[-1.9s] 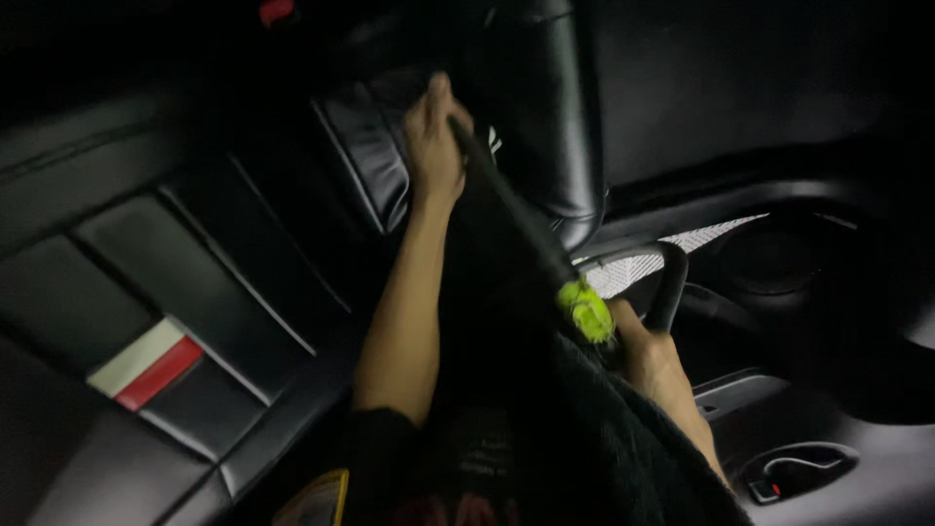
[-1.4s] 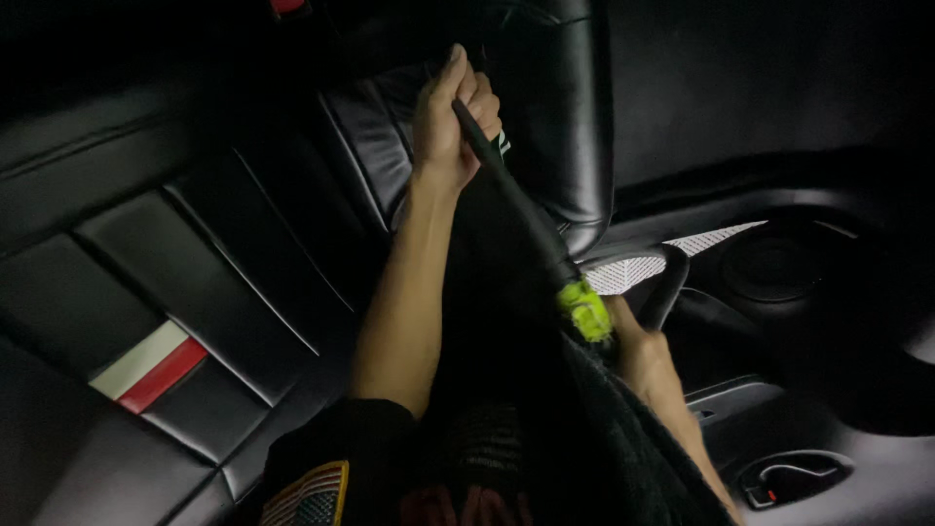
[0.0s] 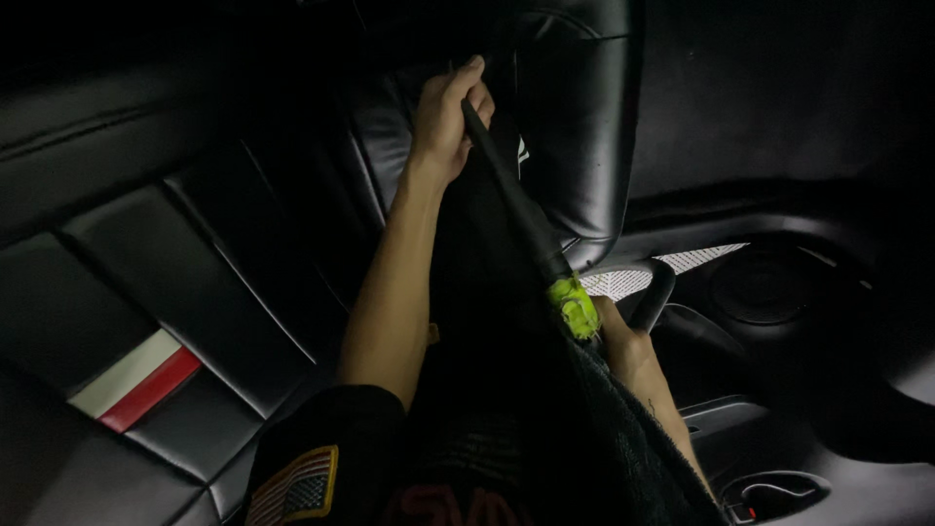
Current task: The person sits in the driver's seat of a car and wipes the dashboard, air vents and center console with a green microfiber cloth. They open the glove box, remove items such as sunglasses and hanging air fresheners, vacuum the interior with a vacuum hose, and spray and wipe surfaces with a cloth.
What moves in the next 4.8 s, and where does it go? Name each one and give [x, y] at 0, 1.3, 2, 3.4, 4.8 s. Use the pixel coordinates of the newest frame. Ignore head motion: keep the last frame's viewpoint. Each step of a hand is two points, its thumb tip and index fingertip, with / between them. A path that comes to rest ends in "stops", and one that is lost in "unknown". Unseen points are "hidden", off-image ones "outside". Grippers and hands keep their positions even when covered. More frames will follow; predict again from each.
black vacuum hose nozzle with green tape: [573, 307] [429, 156] [404, 137] [380, 153] [402, 71]
left hand: [477, 60]/[465, 112] [398, 164]/[402, 179] [400, 153]/[398, 164] [414, 144]/[421, 157] [431, 139]/[432, 156]
right hand: [582, 331]/[576, 312] [475, 188]/[460, 146] [444, 185]/[428, 131] [408, 199]/[416, 119] [480, 87]/[423, 42]

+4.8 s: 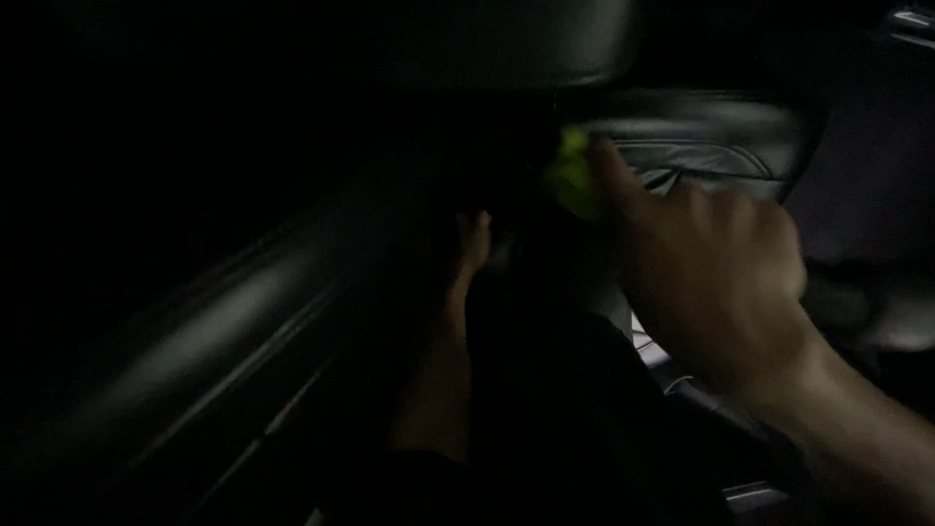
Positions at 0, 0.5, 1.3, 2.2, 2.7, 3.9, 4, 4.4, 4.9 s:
black vacuum hose nozzle with green tape: [576, 178] [543, 152] hidden [742, 312] [775, 232] [700, 243] [691, 248] [683, 227] [681, 277]
left hand: [490, 195]/[478, 206] [494, 202]/[482, 213] [484, 203]/[474, 235] [428, 215]/[427, 238] [430, 219]/[425, 253] [443, 223]/[441, 246] [440, 222]/[442, 243] [441, 219]/[444, 226] [435, 219]/[438, 241]
right hand: [674, 219]/[616, 157] [556, 156]/[578, 144] [527, 141]/[539, 160] [774, 379]/[774, 299] [785, 261]/[790, 194] [716, 327]/[739, 245] [709, 332]/[733, 245] [697, 301]/[725, 216] [684, 329]/[713, 243]

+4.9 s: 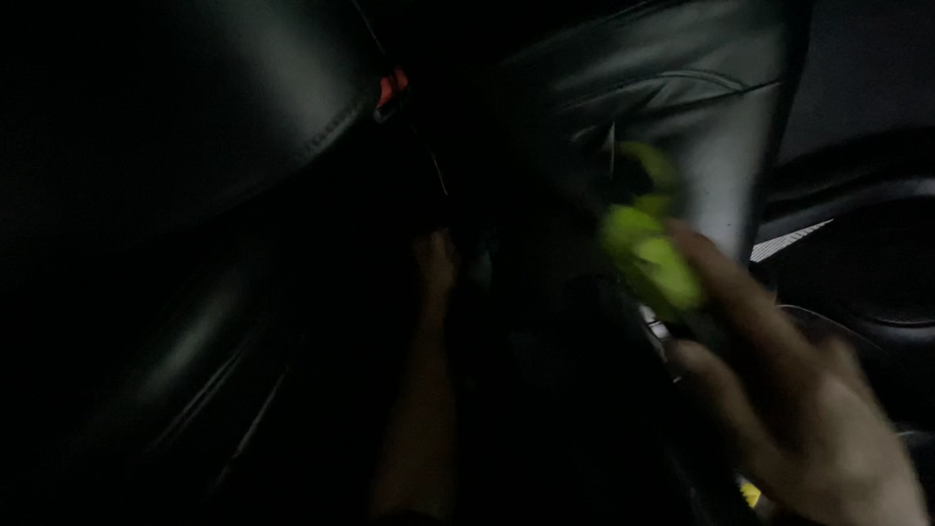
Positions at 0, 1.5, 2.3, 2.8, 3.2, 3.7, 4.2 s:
black vacuum hose nozzle with green tape: [650, 260] outside [771, 151] [777, 158] [784, 149] [856, 179] outside
left hand: [437, 220]/[448, 240] [437, 226]/[441, 240] outside outside outside [507, 61]/[479, 11] [627, 30]/outside
right hand: [671, 324]/[681, 207] [863, 75]/outside [747, 205]/[804, 142] [749, 205]/[814, 137] [753, 199]/[825, 135] [834, 239]/[907, 151] [754, 106]/outside

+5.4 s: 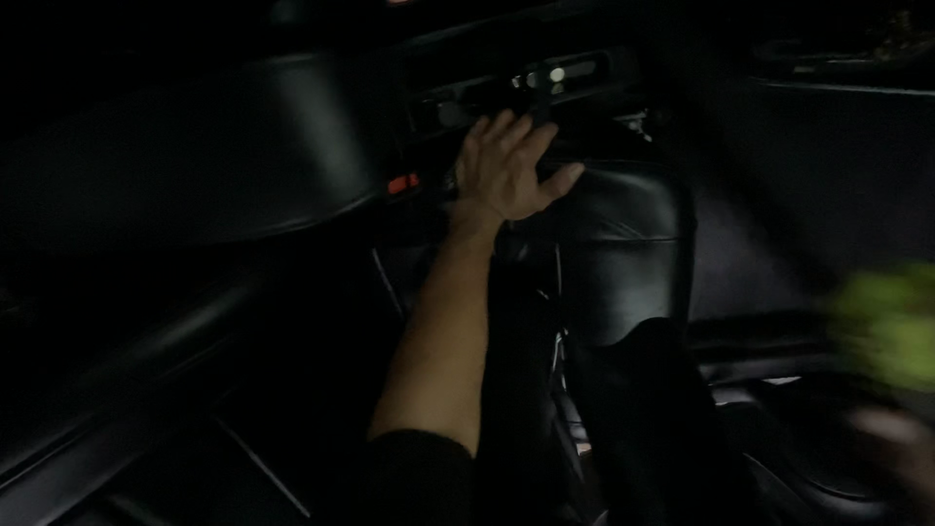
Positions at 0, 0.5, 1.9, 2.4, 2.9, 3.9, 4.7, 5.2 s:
black vacuum hose nozzle with green tape: [888, 324] [493, 161] [515, 119] [491, 44] [520, 65] [751, 208] [788, 263] [751, 233]
left hand: [576, 171]/[544, 128] [558, 162]/[548, 125] [571, 187]/[542, 132] [592, 174]/[559, 119] [592, 177]/[559, 130] [563, 176]/[534, 136] [541, 169]/[512, 131] [530, 165]/[500, 128]
right hand: [756, 373]/[788, 280] [525, 229]/[528, 156] [591, 201]/[585, 120] [508, 56]/outside [602, 159]/[592, 67] [670, 266]/[769, 154] [729, 304]/[835, 257] [704, 279]/[773, 224]

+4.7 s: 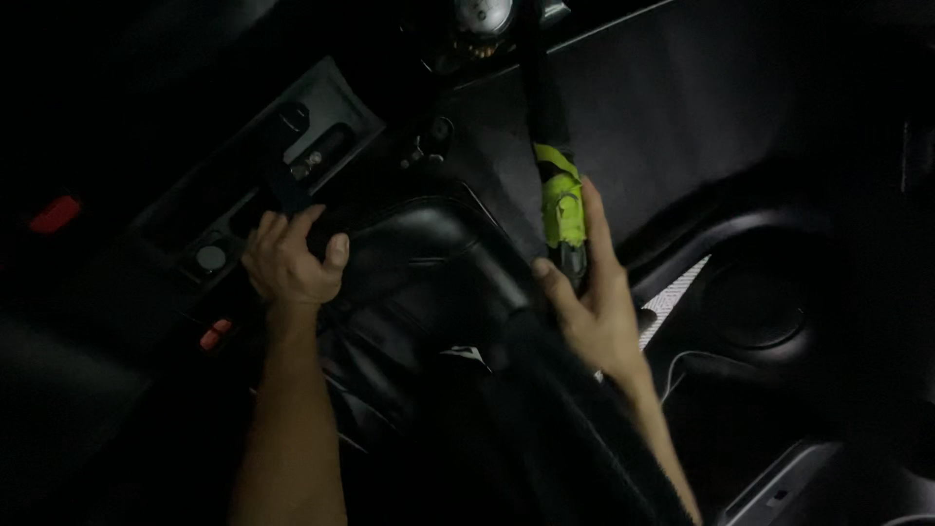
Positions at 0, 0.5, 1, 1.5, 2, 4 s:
black vacuum hose nozzle with green tape: [562, 209] [509, 207] [566, 254] [617, 191] [500, 277] [479, 268]
left hand: [348, 232]/[316, 208] [335, 235]/[302, 214] [331, 234]/[300, 210] [330, 232]/[300, 206] [333, 222]/[267, 170] outside
right hand: [544, 267]/[592, 184] [491, 269]/[528, 186] [559, 327]/[572, 243] [603, 269]/[636, 192] [487, 307]/[521, 271] [467, 299]/[502, 259]

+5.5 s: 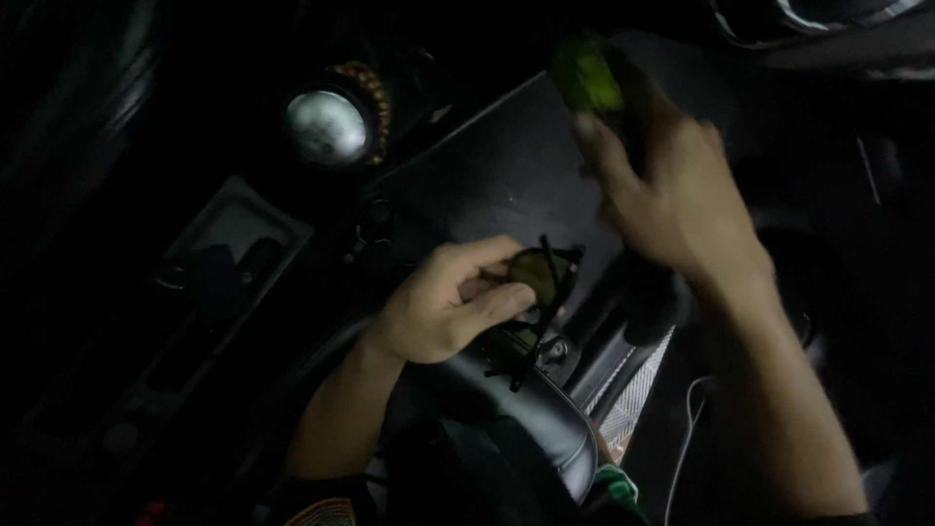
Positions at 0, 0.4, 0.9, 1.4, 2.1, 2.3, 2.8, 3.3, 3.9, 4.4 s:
black vacuum hose nozzle with green tape: [587, 76] [531, 33] [564, 30] [604, 53] [543, 85] [581, 241] [514, 84] [519, 66] [541, 102] [600, 138]
black-framed sunglasses: [529, 310] [529, 303] [529, 302] [529, 309] [497, 271] [469, 263] [503, 286] [507, 319] [504, 302] [491, 118]
left hand: [529, 296]/[538, 291] [534, 289]/[535, 287] [533, 291]/[534, 290] [532, 303]/[538, 298] [492, 261]/[502, 237] [463, 254]/[459, 235] [505, 297]/[512, 277] [507, 329]/[510, 313] [505, 310]/[498, 297] [472, 123]/[486, 99]
right hand: [595, 130]/[617, 69] [540, 69]/[546, 73] [604, 54]/[593, 51] [652, 57]/[609, 59] [581, 118]/[541, 122] [592, 280]/[573, 219] [514, 138]/[545, 69] [514, 101]/[542, 64] [535, 128]/[554, 93] [601, 205]/[625, 136]

